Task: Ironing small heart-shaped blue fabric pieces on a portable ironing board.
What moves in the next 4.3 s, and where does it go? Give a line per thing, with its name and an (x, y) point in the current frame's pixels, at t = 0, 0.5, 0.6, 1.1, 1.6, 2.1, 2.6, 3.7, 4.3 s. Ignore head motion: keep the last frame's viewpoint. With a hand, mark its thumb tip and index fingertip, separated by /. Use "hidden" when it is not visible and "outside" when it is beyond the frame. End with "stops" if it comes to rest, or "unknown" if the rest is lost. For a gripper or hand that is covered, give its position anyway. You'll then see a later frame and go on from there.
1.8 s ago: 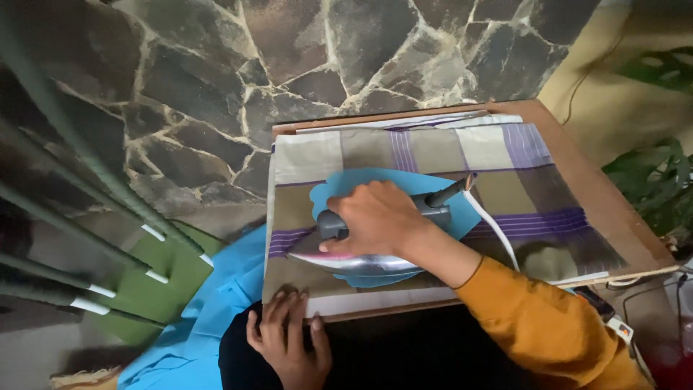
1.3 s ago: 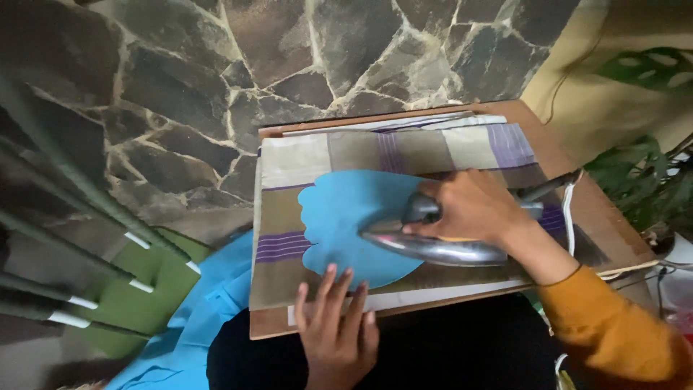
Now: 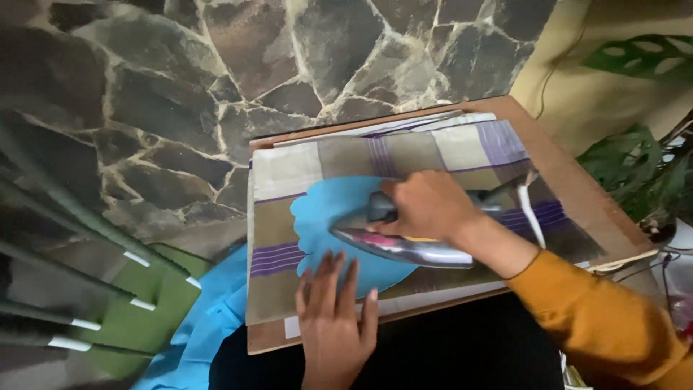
gray and silver clothes iron: (415, 234) (395, 186) (381, 183) (392, 184) (477, 180) (408, 208) (350, 197) (411, 256) (426, 258)
left hand: (374, 293)/(356, 264) (375, 269)/(344, 237) (373, 275)/(346, 239) (370, 270)/(341, 239) (377, 268)/(340, 236) (350, 265)/(333, 248) (355, 302)/(345, 292) (273, 307)/(279, 312) (312, 293)/(305, 276)
right hand: (372, 228)/(398, 199) (361, 186)/(383, 157) (346, 182)/(372, 157) (353, 178)/(384, 154) (437, 175)/(460, 152) (369, 206)/(391, 174) (306, 191)/(349, 174) (383, 269)/(400, 241) (392, 275)/(416, 235)

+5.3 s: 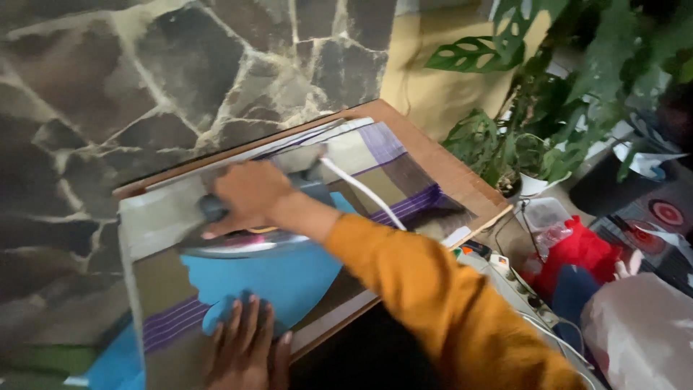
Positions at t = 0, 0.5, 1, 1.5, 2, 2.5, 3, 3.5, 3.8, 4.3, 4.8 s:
gray and silver clothes iron: (258, 225) (297, 208) (259, 202) (327, 196) (345, 244) (322, 208) (294, 282) (280, 288) (278, 289) (279, 241) (263, 202)
left hand: (288, 338)/(268, 311) (280, 339)/(258, 317) (274, 347)/(253, 321) (275, 348)/(252, 323) (261, 356)/(248, 341) (238, 367)/(231, 357) (172, 366)/(165, 358) (172, 369)/(162, 359) (174, 369)/(165, 359) (253, 344)/(241, 327) (300, 339)/(277, 310)
right hand: (211, 237)/(232, 196) (257, 214)/(294, 184) (217, 211)/(234, 177) (298, 204)/(315, 173) (327, 265)/(343, 226) (291, 219)/(320, 191) (270, 298)/(285, 257) (251, 308)/(264, 261) (250, 311)/(263, 259) (241, 254)/(270, 212) (223, 207)/(257, 180)

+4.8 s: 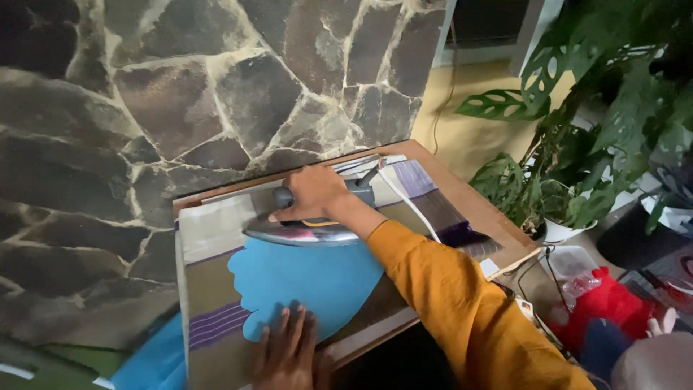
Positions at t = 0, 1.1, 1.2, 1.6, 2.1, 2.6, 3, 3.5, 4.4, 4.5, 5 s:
gray and silver clothes iron: (310, 220) (285, 303) (295, 308) (367, 284) (312, 274) (285, 259) (334, 236) (366, 219) (371, 256) (362, 274) (289, 303)
left hand: (332, 352)/(313, 321) (186, 370)/(140, 357) (181, 374)/(139, 361) (262, 347)/(250, 319) (331, 358)/(311, 335) (327, 359)/(309, 338) (330, 347)/(311, 318) (332, 349)/(311, 320) (252, 362)/(232, 339) (248, 359)/(229, 339) (211, 367)/(176, 341)
right hand: (276, 221)/(306, 201) (236, 325)/(261, 279) (254, 328)/(276, 291) (345, 291)/(356, 263) (277, 278)/(303, 245) (242, 263)/(282, 234) (293, 230)/(328, 212) (334, 218)/(354, 198) (348, 268)/(350, 235) (343, 288)/(359, 257) (233, 324)/(268, 279)

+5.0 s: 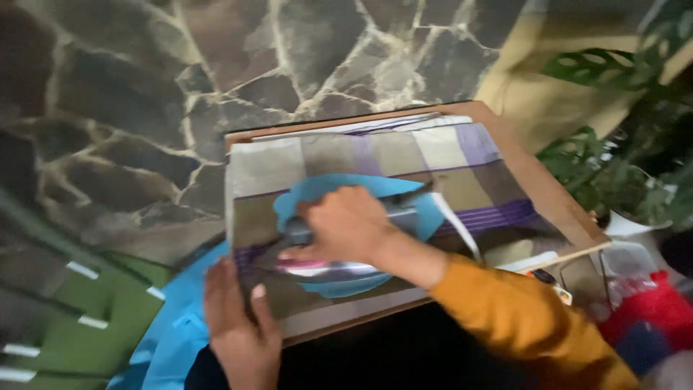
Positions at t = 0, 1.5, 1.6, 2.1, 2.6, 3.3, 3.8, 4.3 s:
gray and silver clothes iron: (341, 249) (377, 217) (390, 234) (366, 204) (363, 232) (361, 279) (438, 226) (395, 185)
left hand: (261, 294)/(232, 264) (331, 305)/(322, 291) (320, 304)/(313, 294) (341, 309)/(329, 299) (267, 310)/(258, 300) (231, 320)/(226, 303) (372, 305)/(359, 282) (367, 306)/(356, 285)
right hand: (285, 259)/(322, 222) (347, 216)/(375, 204) (366, 236)/(383, 213) (329, 197)/(370, 176) (321, 231)/(356, 208) (329, 292)/(344, 264) (398, 218)/(429, 193) (360, 177)/(396, 161)

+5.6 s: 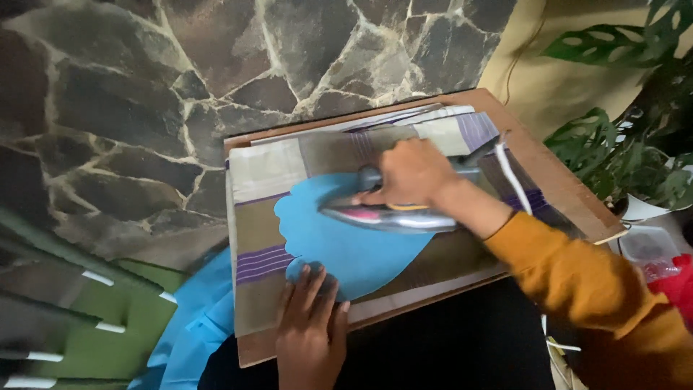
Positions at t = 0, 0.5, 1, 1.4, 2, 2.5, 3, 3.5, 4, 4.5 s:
gray and silver clothes iron: (398, 203) (441, 148) (450, 141) (450, 141) (450, 141) (450, 141) (450, 141) (441, 142) (400, 209) (312, 181)
scalloped heart-shaped blue fabric piece: (350, 235) (350, 235) (350, 235) (351, 231) (359, 228) (338, 109) (352, 225) (340, 231) stops
left hand: (346, 306)/(335, 287) (334, 314)/(327, 293) (298, 212)/(291, 193) (293, 197)/(284, 195) (303, 209)/(293, 196) (268, 121)/(258, 104) (321, 287)/(326, 281) (315, 305)/(321, 294) (316, 300)/(309, 299) (319, 310)/(311, 288)
right hand: (358, 202)/(406, 187) (399, 140)/(435, 118) (356, 185)/(362, 187) (352, 184)/(365, 183) (386, 187)/(383, 165) (426, 89)/(431, 71) (440, 233)/(424, 225) (421, 130)/(434, 113) (369, 207)/(380, 180) (276, 186)/(300, 156)

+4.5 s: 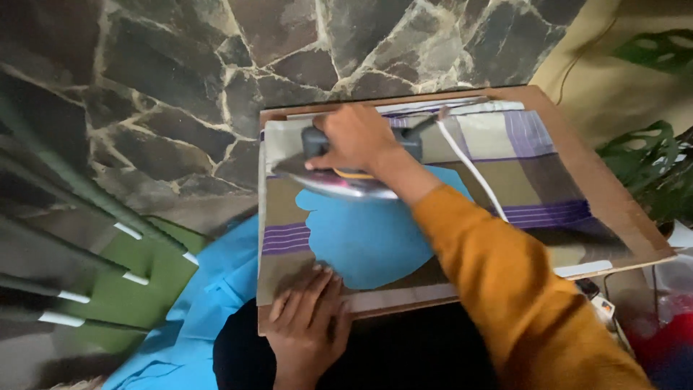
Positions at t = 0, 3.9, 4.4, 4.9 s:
gray and silver clothes iron: (349, 168) (403, 228) (405, 184) (363, 183)
right hand: (312, 168)/(340, 141) (377, 242)/(384, 204) (378, 184)/(396, 146) (333, 185)/(350, 142)

